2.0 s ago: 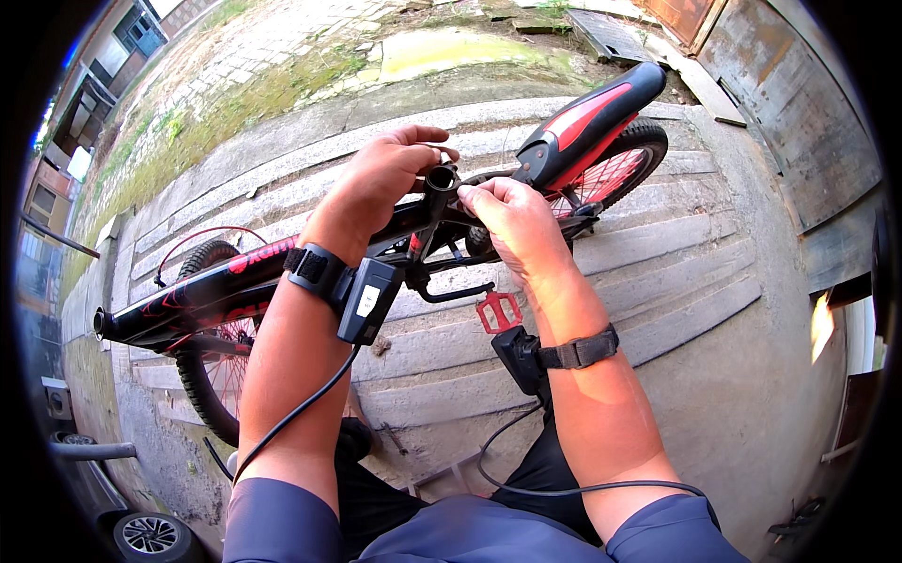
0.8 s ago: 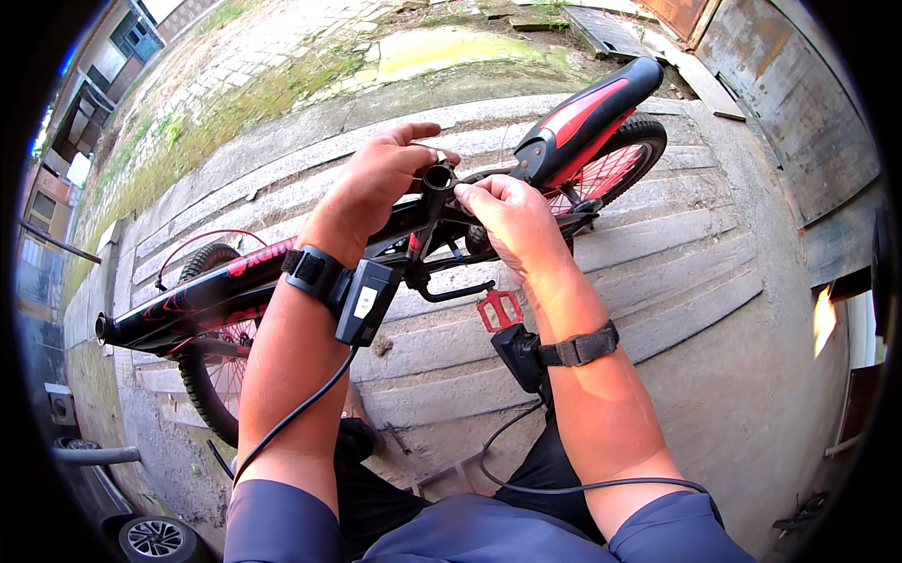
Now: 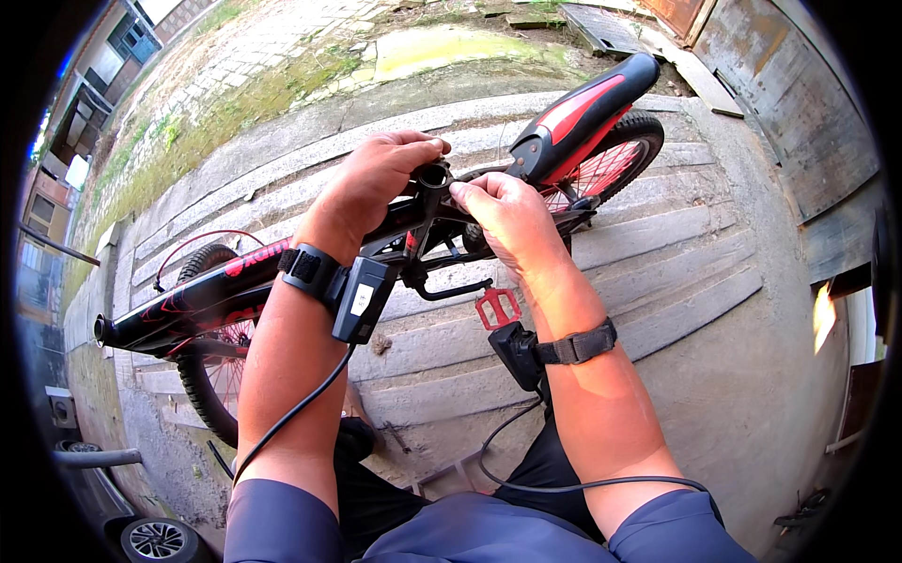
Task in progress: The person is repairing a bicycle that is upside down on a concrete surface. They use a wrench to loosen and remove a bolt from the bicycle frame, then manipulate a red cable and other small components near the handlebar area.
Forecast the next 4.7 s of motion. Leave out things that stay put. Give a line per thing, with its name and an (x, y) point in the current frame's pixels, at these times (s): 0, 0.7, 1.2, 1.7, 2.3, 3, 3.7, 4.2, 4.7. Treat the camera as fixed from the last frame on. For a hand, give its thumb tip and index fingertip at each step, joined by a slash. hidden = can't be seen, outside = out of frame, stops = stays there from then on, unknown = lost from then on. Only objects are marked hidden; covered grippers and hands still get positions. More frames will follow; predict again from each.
metal quick-release seat clamp bolt: (452, 180) (463, 191) (520, 175) (415, 263) (401, 290) stops
small silver clamp nut: hidden hidden (397, 125) (375, 258) (374, 290) (382, 287) (378, 289) (382, 291) (386, 292)
left hand: (441, 145)/(446, 150) (423, 124)/(424, 142) (392, 113)/(400, 125) (357, 253)/(376, 245) (351, 276)/(376, 281) (371, 286)/(381, 275) (367, 275)/(384, 289) (368, 273)/(387, 291) (381, 293)/(390, 291)
right hand: (455, 185)/(455, 203) (468, 194)/(469, 214) (532, 169)/(515, 181) (449, 244)/(444, 269) (409, 272)/(427, 294) stops

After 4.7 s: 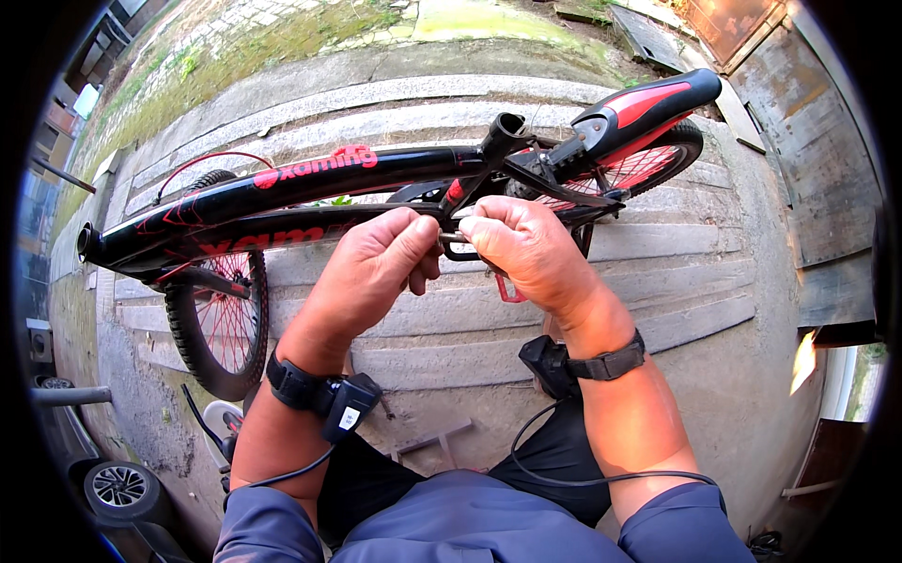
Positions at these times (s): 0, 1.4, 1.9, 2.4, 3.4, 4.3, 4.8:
metal quick-release seat clamp bolt: (455, 236) hidden (602, 148) (486, 193) (417, 231) hidden hidden
small silver clamp nut: (437, 235) hidden (579, 117) (485, 150) (452, 202) hidden hidden
left hand: (434, 234)/(440, 235) (531, 143)/(508, 123) (454, 168)/(437, 140) (483, 277)/(461, 245) (406, 256)/(414, 245) (259, 453)/(266, 453) (268, 461)/(272, 461)

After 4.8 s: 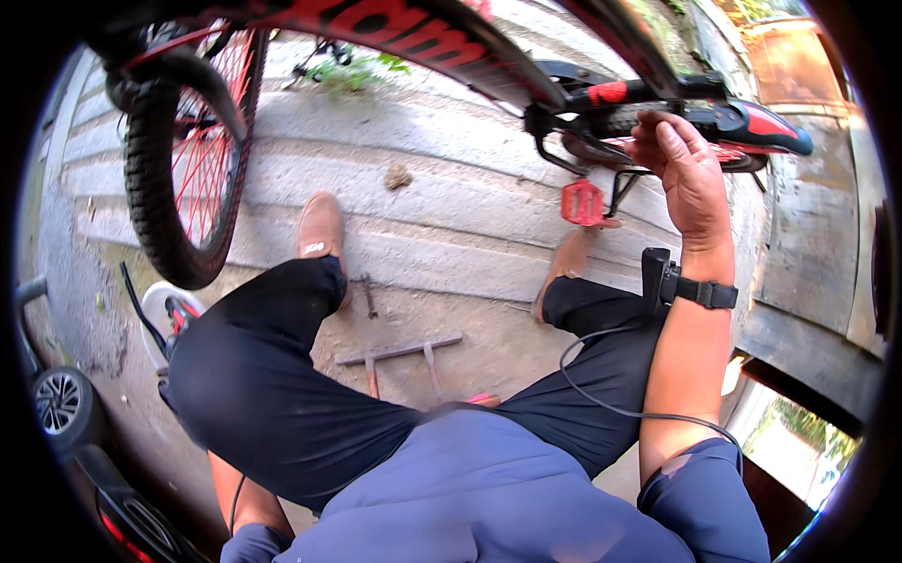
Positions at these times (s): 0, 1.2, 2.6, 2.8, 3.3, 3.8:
left hand: (215, 364)/(220, 363) (549, 16)/outside (519, 10)/outside stops
right hand: (659, 127)/(641, 117) (696, 80)/(686, 87) (680, 86)/(680, 82) (683, 89)/(681, 80) (693, 95)/(682, 79) (694, 94)/(689, 78)

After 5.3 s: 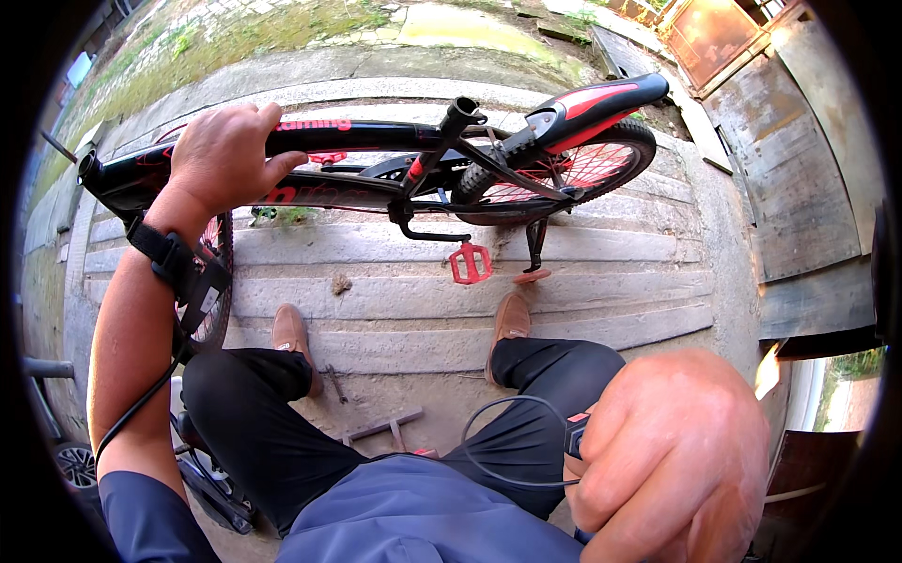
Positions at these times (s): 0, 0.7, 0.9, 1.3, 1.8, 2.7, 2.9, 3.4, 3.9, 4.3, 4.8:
dark gray fabric tool bag: (214, 488) (214, 488) (214, 488) (214, 488) (214, 488) (214, 488) (214, 488) (214, 488) (216, 494) (217, 495) (226, 508)
left hand: (290, 157)/(260, 134) (289, 157)/(260, 133) (292, 155)/(263, 130) (297, 155)/(265, 131) (304, 149)/(271, 117) (285, 496)/(283, 495) (276, 500)/(272, 500) (264, 505)/(252, 506) (261, 501)/(250, 500) (259, 504)/(253, 505) (263, 517)/(258, 515)
right hand: (624, 541)/(585, 547) (715, 418)/(712, 365) (621, 169)/(592, 139) (522, 166)/(529, 150) (486, 184)/(494, 163) (392, 309)/(393, 297) (383, 315)/(385, 301) (371, 308)/(379, 296) (372, 311)/(384, 292) (366, 310)/(375, 295) (358, 311)/(366, 297)

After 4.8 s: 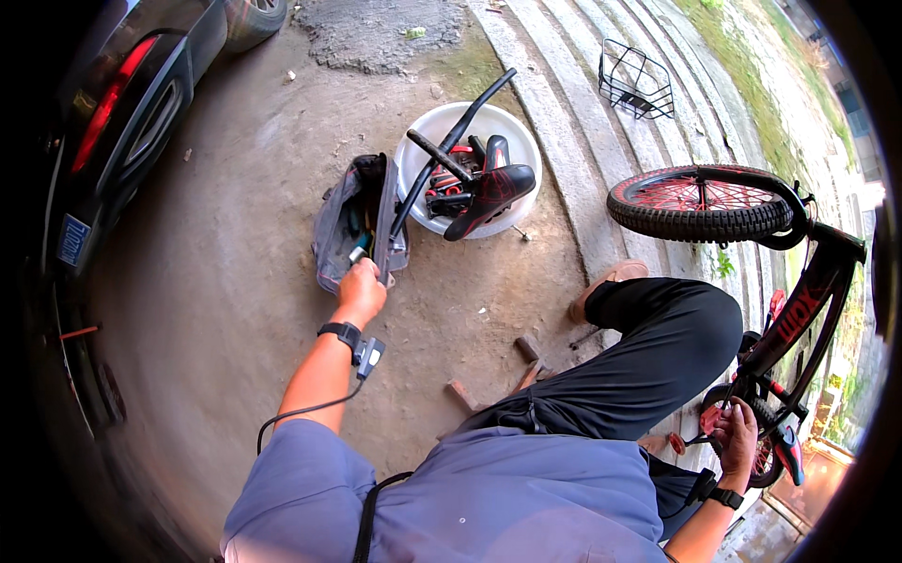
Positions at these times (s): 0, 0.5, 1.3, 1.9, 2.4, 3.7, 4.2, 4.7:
dark gray fabric tool bag: (359, 225) (396, 300) (408, 299) (402, 299) (402, 297) (405, 296) (436, 301) (611, 432)
left hand: (375, 282)/(374, 273) (444, 352)/(444, 345) (475, 347)/(479, 339) (452, 357)/(455, 347) (446, 358)/(452, 339) (447, 353)/(446, 331) (475, 322)/(479, 298) (727, 279)/(737, 266)
right hand: (738, 404)/(733, 397) (739, 391)/(733, 383) (735, 392)/(730, 382) (735, 395)/(731, 385) (734, 394)/(729, 384) (725, 402)/(720, 395) (736, 419)/(730, 410) (778, 447)/(777, 439)

